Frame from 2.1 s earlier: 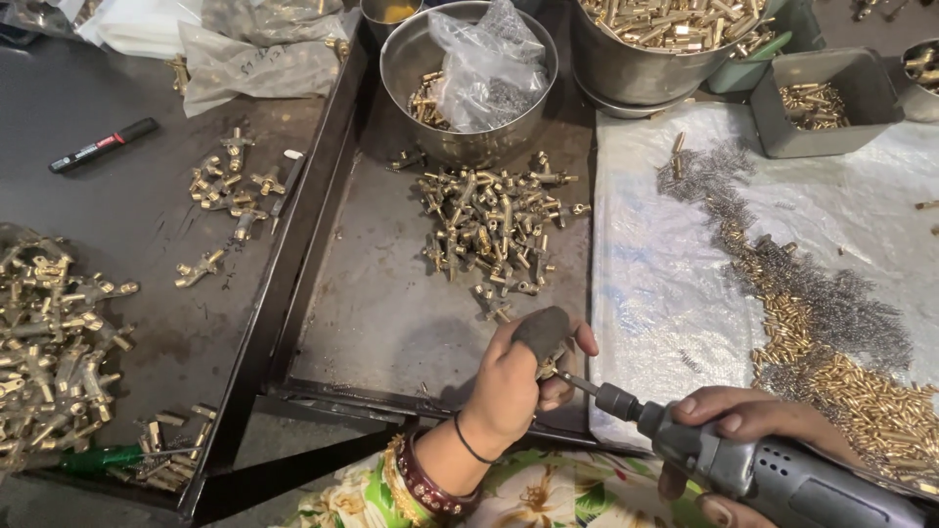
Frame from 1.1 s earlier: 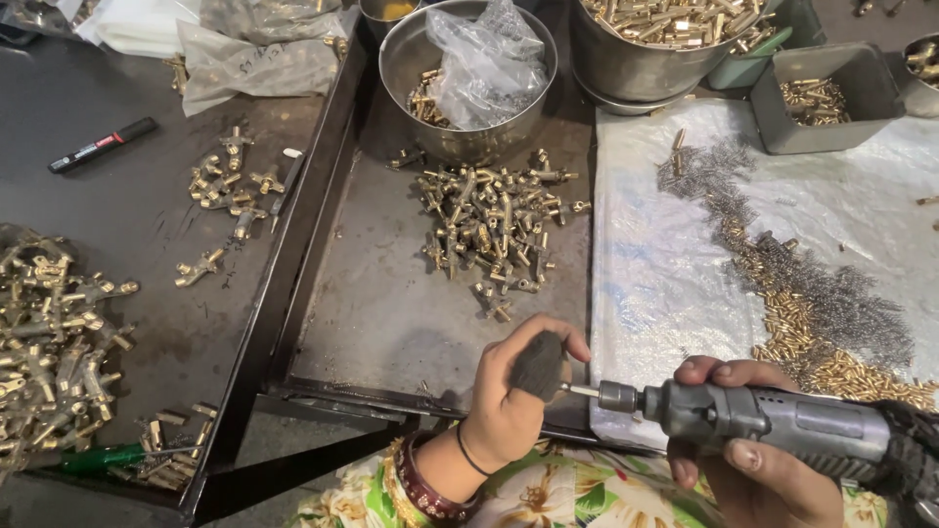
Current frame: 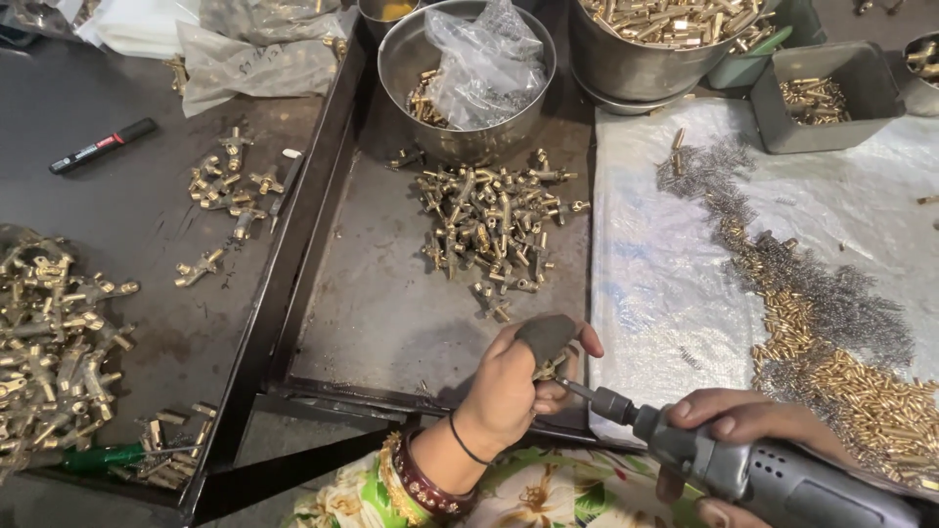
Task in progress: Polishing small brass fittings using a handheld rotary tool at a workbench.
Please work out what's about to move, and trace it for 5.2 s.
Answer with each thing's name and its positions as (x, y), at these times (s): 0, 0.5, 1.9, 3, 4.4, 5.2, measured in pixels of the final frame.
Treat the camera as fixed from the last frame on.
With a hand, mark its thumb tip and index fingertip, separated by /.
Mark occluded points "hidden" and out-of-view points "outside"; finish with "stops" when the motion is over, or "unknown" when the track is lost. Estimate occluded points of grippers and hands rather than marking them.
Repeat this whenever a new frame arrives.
grey handheld rotary tool: (763, 472) (698, 501) (756, 486) (735, 496) (754, 422) (745, 441)
cross-shaped brass fitting: (549, 367) (549, 373) (552, 375) (558, 375) (622, 381) (567, 349)
left hand: (561, 322)/(590, 352) (575, 337)/(596, 366) (575, 333)/(600, 361) (567, 338)/(603, 356) (672, 432)/(690, 345) (572, 312)/(617, 317)
right hand: (691, 485)/(719, 424) (708, 504)/(681, 486) (739, 490)/(712, 444) (781, 488)/(729, 464) (653, 422)/(660, 369) (653, 438)/(670, 383)

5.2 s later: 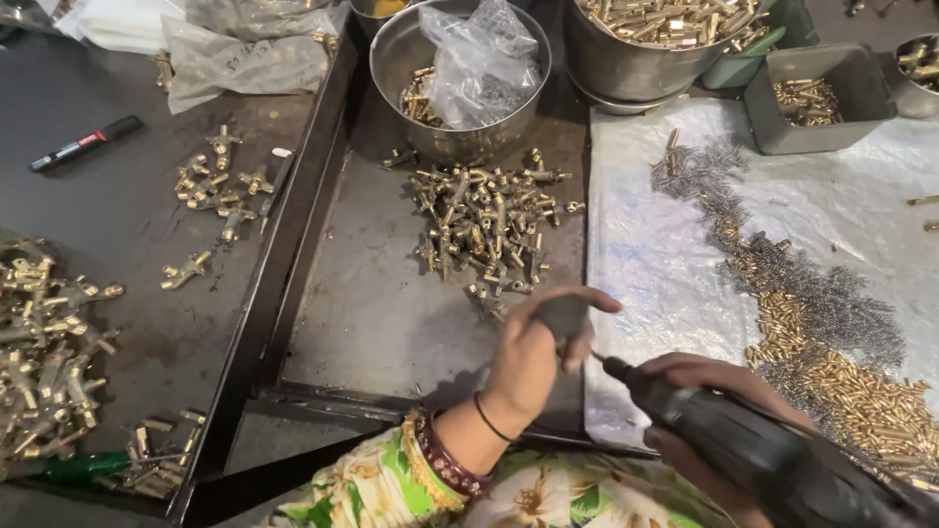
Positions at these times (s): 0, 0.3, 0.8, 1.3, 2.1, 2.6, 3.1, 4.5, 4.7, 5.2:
grey handheld rotary tool: (741, 440) (758, 451) (786, 431) (786, 392) (804, 418) (796, 439) (795, 446) (768, 443) (740, 474) (713, 459)
cross-shaped brass fitting: (565, 349) (566, 352) (562, 353) (569, 358) (564, 355) (567, 357) (574, 360) (583, 317) (649, 418) (631, 408)
left hand: (569, 312)/(614, 317) (579, 313)/(611, 339) (573, 308)/(616, 333) (568, 332)/(606, 325) (567, 305)/(602, 334) (575, 309)/(618, 321) (579, 321)/(620, 325) (611, 359)/(645, 306) (682, 474)/(735, 379) (675, 487)/(711, 401)
right hand: (650, 437)/(667, 382) (690, 460)/(714, 400) (731, 455)/(749, 385) (757, 406)/(741, 352) (758, 439)/(770, 366) (738, 457)/(757, 388) (727, 465)/(752, 392) (666, 448)/(671, 388) (675, 427)/(671, 377) (704, 392)/(706, 347)

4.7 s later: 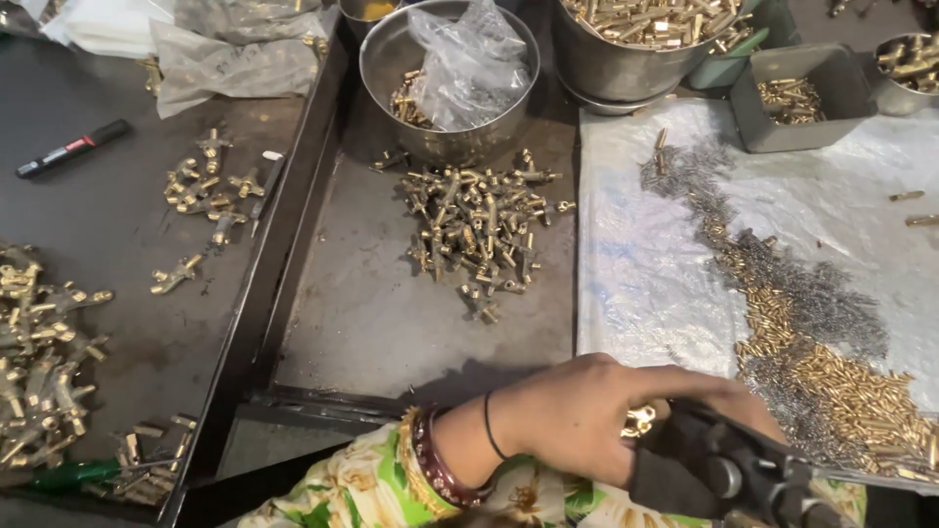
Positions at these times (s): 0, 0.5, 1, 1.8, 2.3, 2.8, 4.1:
grey handheld rotary tool: (726, 472) (700, 458) (707, 425) (752, 466) (674, 487) (694, 491) (661, 483)
cross-shaped brass fitting: (637, 422) (620, 414) (595, 381) (545, 354) (550, 368) (547, 382) (549, 387)
left hand: (670, 478)/(720, 382) (663, 492)/(697, 405) (636, 404)/(650, 367) (554, 302)/(600, 351) (577, 333)/(607, 369) (580, 346)/(608, 383) (575, 355)/(621, 370)
right hand: (663, 427)/(658, 378) (690, 392)/(692, 347) (681, 421)/(692, 361) (689, 477)/(718, 415) (720, 501)/(693, 485) (731, 503)/(705, 488) (708, 515)/(711, 503)

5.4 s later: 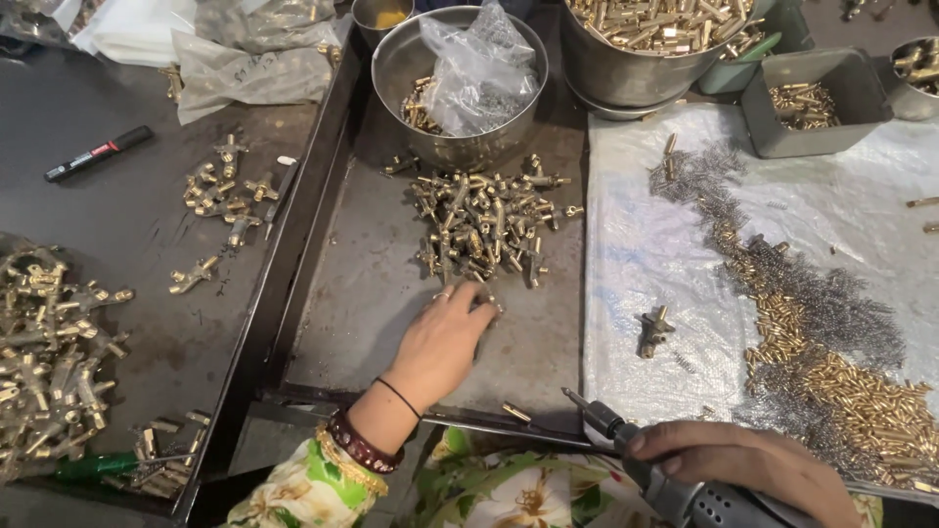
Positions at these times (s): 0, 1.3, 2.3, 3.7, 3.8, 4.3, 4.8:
grey handheld rotary tool: (690, 491) (758, 463) (757, 430) (741, 471) (733, 483) (705, 502) (690, 499)
cross-shaped brass fitting: (486, 304) (551, 351) (322, 231) (410, 264) stops
cross-shaped brass fitting: hidden (487, 293) (487, 293) (548, 356) (550, 355) (550, 365) (549, 376)
left hand: (465, 335)/(490, 313) (553, 298)/(590, 343) (426, 261)/(416, 240) (552, 302)/(586, 349) (559, 310)/(589, 350) (568, 323)/(590, 358) (577, 331)/(596, 366)
right hand: (704, 495)/(673, 474) (687, 471)/(713, 413) (707, 448)/(735, 386) (676, 478)/(698, 420) (673, 482)/(694, 432) (732, 499)/(698, 474) (706, 512)/(689, 491)

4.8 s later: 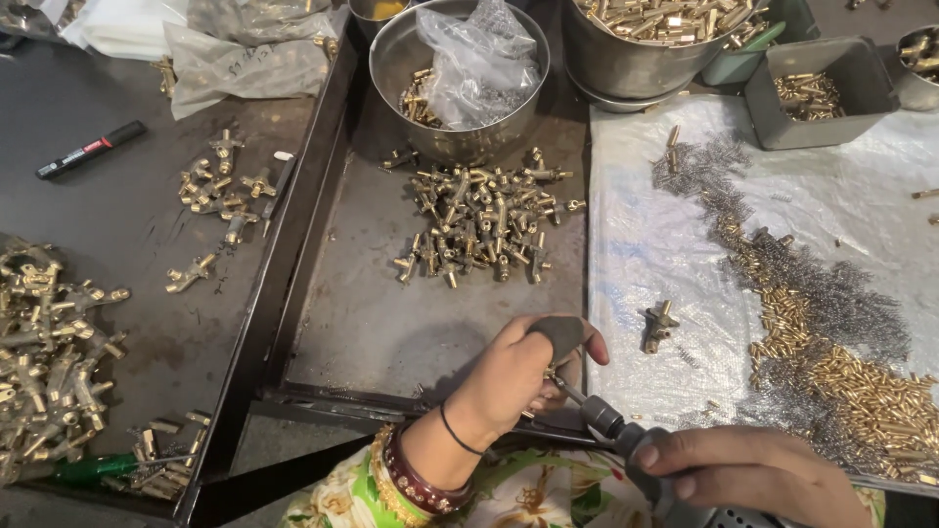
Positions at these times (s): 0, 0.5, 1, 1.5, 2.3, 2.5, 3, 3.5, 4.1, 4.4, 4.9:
grey handheld rotary tool: (690, 496) (726, 478) (705, 463) (698, 465) (717, 382) (729, 371) (736, 275) (730, 282) (714, 284) (702, 288) (700, 299)
cross-shaped brass fitting: (408, 261) (408, 259) (267, 177) (172, 174) stops
cross-shaped brass fitting: (549, 373) (405, 265) (246, 198) (155, 235) stops
cross-shaped brass fitting: (430, 255) (430, 255) (430, 255) (430, 264) (503, 316) (506, 299) (504, 253) (526, 239) (247, 145) (242, 139) (242, 139)
left hand: (576, 328)/(595, 363) (430, 278)/(434, 244) (291, 213)/(271, 180) (410, 288)/(435, 261) (512, 277)/(541, 315) (514, 259)/(542, 303) (510, 226)/(553, 245) (527, 248)/(552, 232) (360, 232)/(354, 194) (404, 281)/(414, 229) (416, 239)/(438, 222)
right hand: (706, 508)/(689, 488) (701, 485)/(691, 441) (676, 476)/(670, 431) (683, 465)/(667, 430) (645, 402)/(665, 335) (659, 396)/(680, 331) (709, 308)/(688, 252) (700, 284)/(668, 258) (677, 303)/(671, 251) (650, 308)/(650, 257) (649, 326)/(656, 268)

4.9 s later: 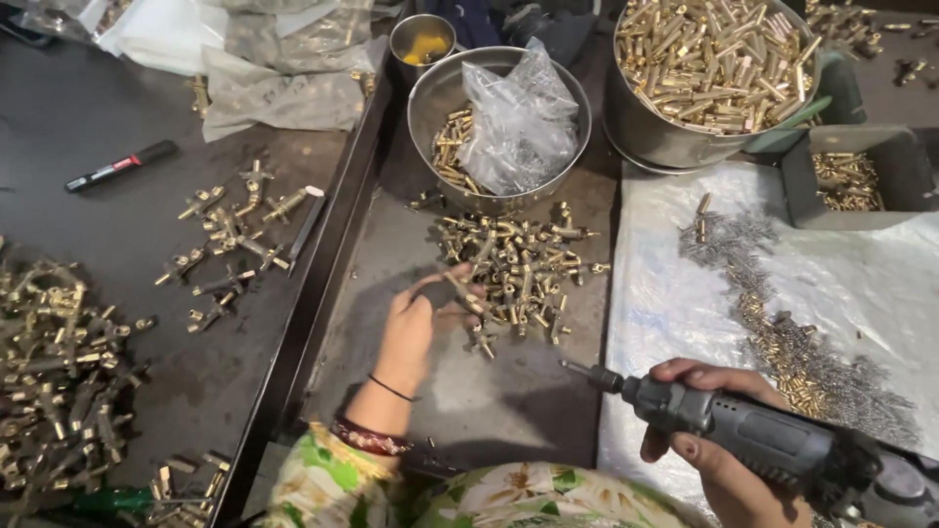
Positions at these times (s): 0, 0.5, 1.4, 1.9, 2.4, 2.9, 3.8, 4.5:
grey handheld rotary tool: (741, 428) (727, 429) (746, 388) (765, 413) (729, 428) (730, 436) (701, 456) (699, 465)
cross-shaped brass fitting: (462, 290) (541, 337) (542, 336) (329, 231) (274, 191) stops
cross-shaped brass fitting: (481, 339) (481, 339) (481, 339) (481, 339) (472, 339) (540, 343) (546, 345) (551, 349)
left hand: (445, 292)/(469, 276) (543, 296)/(566, 337) (525, 297)/(558, 304) (390, 264)/(401, 241) (462, 358)/(480, 325) (532, 304)/(545, 317) (534, 294)/(566, 332) (540, 313)/(569, 330)
right hand: (684, 445)/(696, 382) (655, 445)/(675, 383) (695, 396)/(689, 343) (697, 417)/(717, 360) (668, 435)/(688, 380) (666, 439)/(693, 385) (638, 457)/(661, 408) (632, 464)/(655, 421)

